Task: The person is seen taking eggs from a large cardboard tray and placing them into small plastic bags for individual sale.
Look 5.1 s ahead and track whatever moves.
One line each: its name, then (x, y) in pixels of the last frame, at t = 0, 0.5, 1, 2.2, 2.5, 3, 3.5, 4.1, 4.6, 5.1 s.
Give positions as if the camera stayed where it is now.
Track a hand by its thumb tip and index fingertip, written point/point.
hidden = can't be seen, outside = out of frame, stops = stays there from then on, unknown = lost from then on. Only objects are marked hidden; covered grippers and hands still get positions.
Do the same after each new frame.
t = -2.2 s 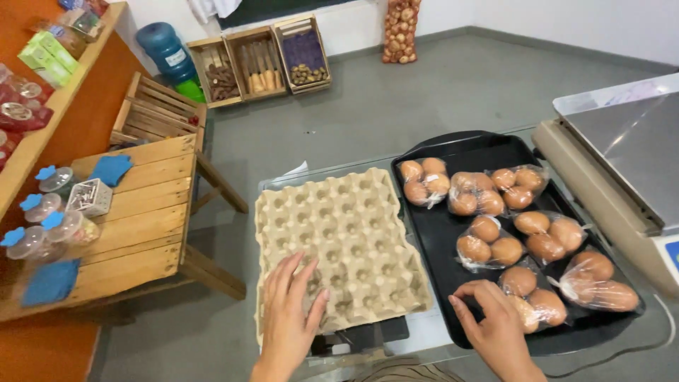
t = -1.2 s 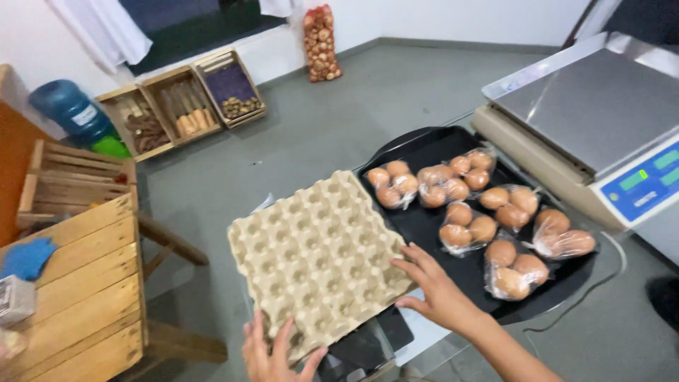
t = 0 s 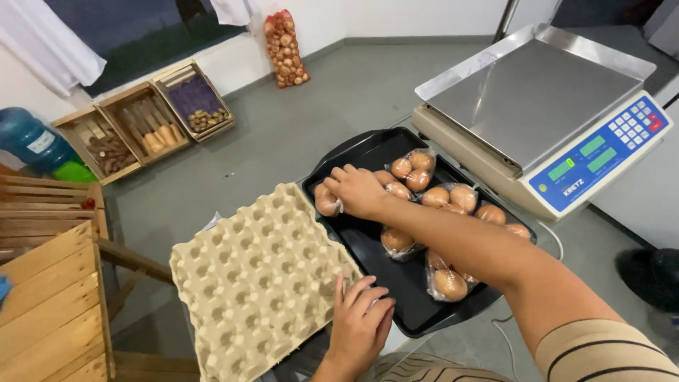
clear plastic egg bag: (330, 197) (383, 237) (414, 284) (414, 283) (417, 286) (415, 283) (418, 283) (414, 282) (415, 274) (414, 275)
left hand: (392, 307)/(393, 306) (373, 300)/(377, 296) (403, 280)/(407, 276) (410, 271)/(408, 271) (410, 272)/(411, 271) (414, 267)/(413, 263) (412, 261)/(411, 261) (420, 269)/(407, 249) (401, 255)/(395, 236) (416, 287)/(400, 255)
right hand: (341, 196)/(334, 188) (395, 248)/(381, 218) (415, 303)/(408, 261) (425, 271)/(422, 269) (420, 266)/(421, 268) (423, 263)/(422, 262) (420, 264)/(419, 260) (427, 268)/(420, 262) (436, 262)/(438, 258) (417, 276)/(430, 258)

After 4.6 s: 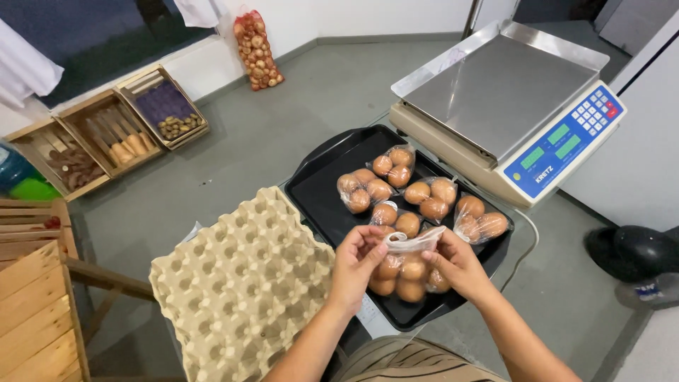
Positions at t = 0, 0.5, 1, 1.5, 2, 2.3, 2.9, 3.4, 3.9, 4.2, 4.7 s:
clear plastic egg bag: (403, 267) (401, 268) (401, 268) (397, 271) (404, 279) (411, 273) (410, 279) (394, 275) (405, 277) (415, 279) (409, 282)
dark brown egg: hidden hidden hidden hidden (380, 239) (270, 199) (258, 200) stops
light brown egg: hidden hidden hidden hidden hidden (410, 275) (408, 276) (394, 273) (406, 266) (301, 202) (240, 210)
left hand: (389, 249)/(382, 231) (406, 280)/(387, 249) (402, 276)/(386, 251) (395, 277)/(387, 277) (418, 281)/(398, 259) (417, 292)/(404, 254) (420, 293)/(405, 258) (410, 281)/(395, 252) (401, 280)/(397, 272) (406, 280)/(399, 285) (411, 282)/(405, 281)
right hand: (423, 253)/(425, 249) (406, 269)/(418, 249) (431, 258)/(413, 267) (406, 283)/(391, 259) (377, 257)/(373, 223) (279, 216)/(265, 190) (287, 205)/(263, 190) (400, 287)/(394, 279) (406, 282)/(398, 244) (307, 221)/(291, 188) (244, 223)/(233, 205)

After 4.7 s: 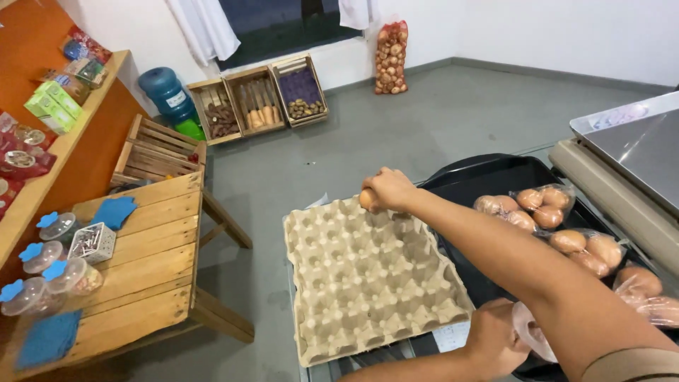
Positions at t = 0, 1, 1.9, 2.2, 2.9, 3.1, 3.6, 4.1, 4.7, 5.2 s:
clear plastic egg bag: (533, 331) (510, 301) (528, 317) (535, 325) (545, 338) (548, 342) (532, 318) (585, 317) (589, 323) (563, 325)
brown egg: hidden (531, 325) (532, 315) (549, 309) (347, 207) stops
brown egg: hidden (516, 335) hidden hidden hidden hidden hidden (531, 316) (542, 313) (560, 309)
left hand: (536, 332)/(528, 328) (516, 296)/(519, 303) (550, 331)/(547, 301) (540, 335)/(525, 332) (545, 350)/(540, 344) (538, 348)/(534, 332) (532, 331)/(532, 335) (546, 329)/(532, 296) (529, 313)/(532, 305) (539, 326)/(527, 315)
right hand: (370, 211)/(364, 192) (537, 340)/(548, 311) (559, 318)/(538, 306) (542, 326)/(540, 286) (353, 211)/(342, 203) (359, 219)/(342, 198) (523, 331)/(544, 316) (630, 269)/(589, 278) (601, 326)/(562, 293) (571, 324)/(543, 291)

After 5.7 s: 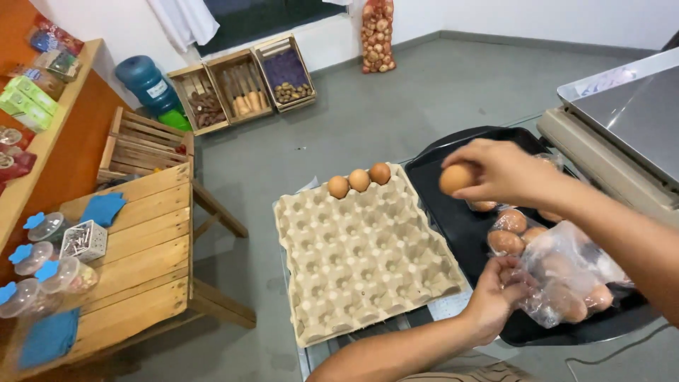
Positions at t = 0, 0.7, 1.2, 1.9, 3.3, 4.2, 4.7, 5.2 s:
clear plastic egg bag: (557, 274) (531, 293) (575, 236) outside (491, 146) (584, 161) stops
knotted plastic bag of eggs: (484, 199) (484, 199) (484, 199) (484, 199) (484, 199) (500, 189) (550, 302) (546, 303)
brown egg: (458, 179) (387, 189) stops
left hand: (530, 288)/(518, 268) (532, 285)/(526, 267) (516, 274)/(494, 256) (560, 247)/(534, 226) (444, 182)/(448, 174) (504, 178)/(495, 181) (548, 276)/(567, 283) (549, 286)/(557, 284)
right hand: (462, 196)/(448, 167) (388, 192)/(378, 179) (629, 234)/(648, 211) (613, 298)/(602, 294) (492, 161)/(483, 149) (634, 268)/(630, 250) (546, 316)/(568, 284) (567, 300)/(567, 294)

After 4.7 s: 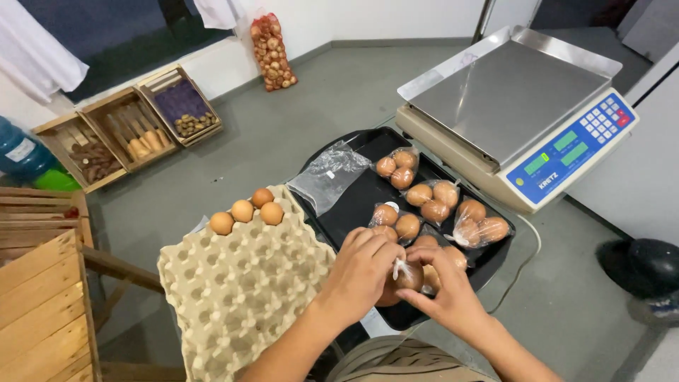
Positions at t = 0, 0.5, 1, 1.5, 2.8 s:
left hand: (386, 260)/(399, 262) (398, 266)/(401, 263) (395, 280)/(400, 275) (395, 263)/(390, 266) (390, 267)/(391, 242)
right hand: (399, 294)/(410, 261) (413, 275)/(413, 269) (420, 281)/(416, 283) (407, 271)/(411, 273) (423, 252)/(416, 255)

